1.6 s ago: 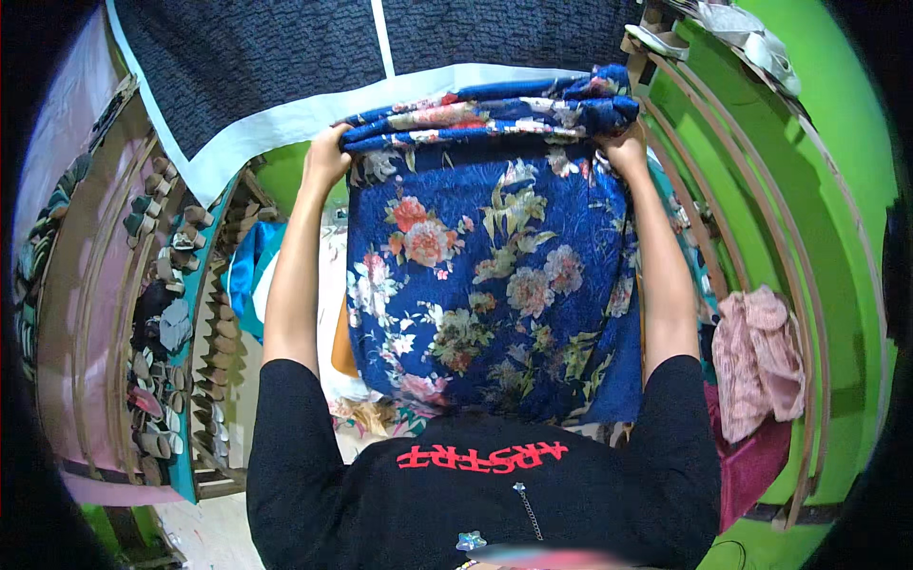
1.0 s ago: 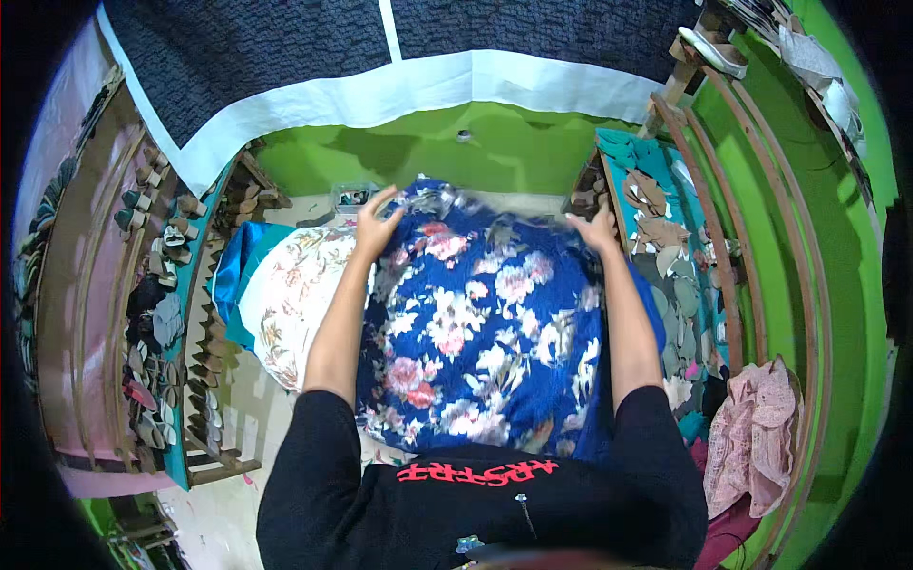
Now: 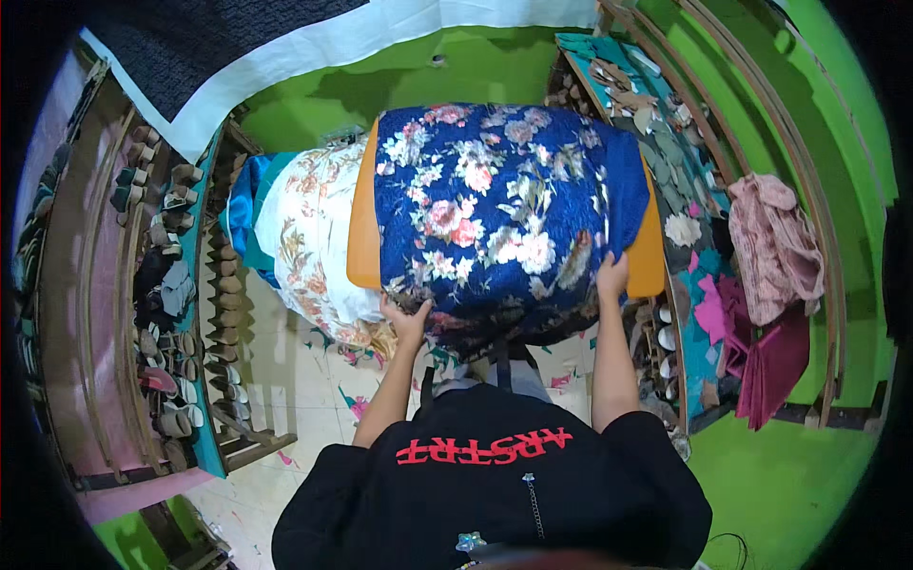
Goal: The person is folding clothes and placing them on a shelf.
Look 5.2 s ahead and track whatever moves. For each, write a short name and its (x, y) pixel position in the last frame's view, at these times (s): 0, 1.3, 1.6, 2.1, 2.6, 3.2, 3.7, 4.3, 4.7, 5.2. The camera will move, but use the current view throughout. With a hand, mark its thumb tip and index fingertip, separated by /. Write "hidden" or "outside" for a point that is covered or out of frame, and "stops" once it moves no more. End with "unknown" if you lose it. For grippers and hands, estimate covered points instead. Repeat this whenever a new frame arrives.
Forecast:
blue floral satin cloth: (502, 228) (495, 279) (507, 264) (506, 172) (497, 172) (492, 155) (491, 168) (492, 196) stops
left hand: (428, 303)/(395, 290) (373, 352)/(376, 349) (353, 273)/(354, 254) (403, 118)/(392, 132) (433, 180)/(412, 182) (414, 145)/(393, 149) (422, 195)/(392, 200) (399, 236)/(373, 236) (398, 261)/(387, 262) (390, 262)/(394, 252)
right hand: (609, 253)/(617, 254) (594, 358)/(592, 346) (648, 270)/(644, 257) (574, 114)/(594, 119) (561, 189)/(584, 177) (564, 141)/(583, 133) (570, 184)/(600, 181) (588, 231)/(633, 218) (598, 257)/(629, 268) (576, 254)/(618, 233)

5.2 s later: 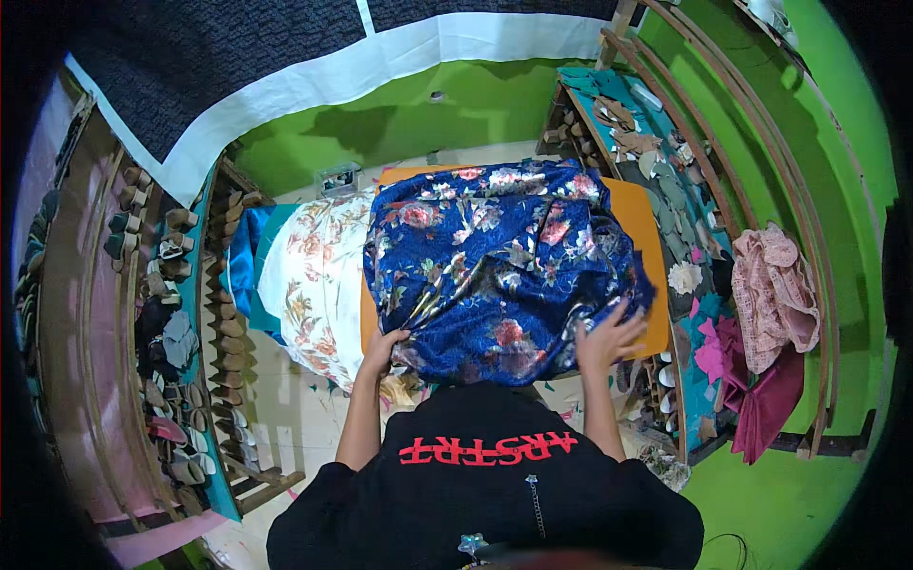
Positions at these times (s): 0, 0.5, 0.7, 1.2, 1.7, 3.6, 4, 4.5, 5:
blue floral satin cloth: (505, 271) (560, 256) (587, 248) (594, 265) (595, 260) (564, 268) (568, 273) (566, 271) (563, 279)
left hand: (406, 334)/(408, 322) (528, 301)/(537, 267) (610, 307)/(613, 275) (660, 301)/(646, 288) (621, 330)/(624, 290) (563, 289)/(574, 257) (579, 285)/(587, 277) (516, 318)/(549, 284) (517, 278)/(515, 269)
right hand: (586, 323)/(628, 304) (537, 314)/(551, 283) (629, 313)/(610, 299) (687, 322)/(679, 322) (623, 254)/(648, 245) (614, 271)/(608, 250) (611, 283)/(599, 270) (605, 286)/(583, 280) (596, 307)/(594, 296)

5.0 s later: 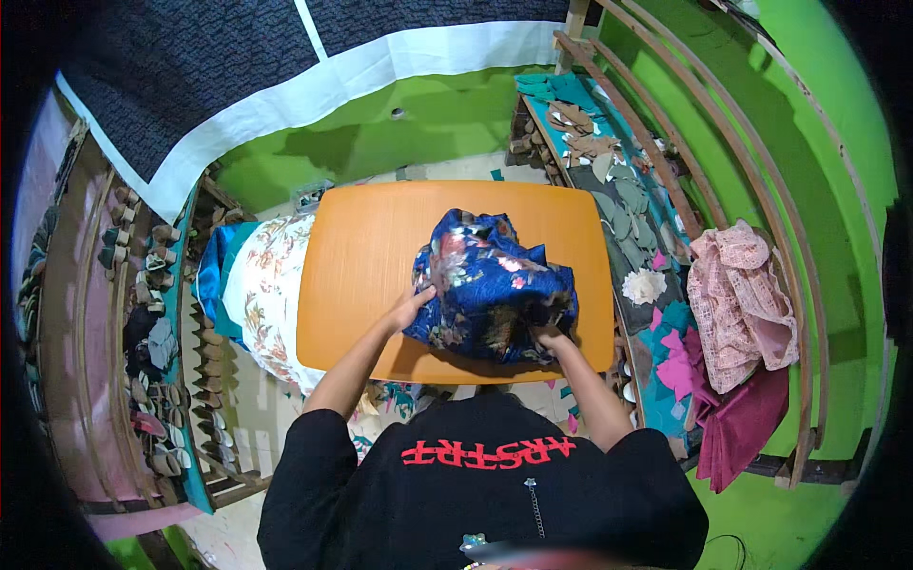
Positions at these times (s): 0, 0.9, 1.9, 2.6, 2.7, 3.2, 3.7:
blue floral satin cloth: (492, 289) (491, 284) (482, 294) (556, 315) (582, 333) (703, 438) (736, 432)
left hand: (436, 289)/(441, 280) (493, 256)/(475, 222) (414, 330)/(410, 347) (486, 280)/(523, 290) (529, 286)/(564, 306) (701, 368)/(711, 405) (773, 374)/(759, 375)
right hand: (532, 318)/(534, 307) (507, 279)/(529, 256) (486, 252)/(512, 231) (621, 303)/(601, 297) (647, 335)/(639, 320) (731, 470)/(723, 454) (779, 434)/(768, 423)

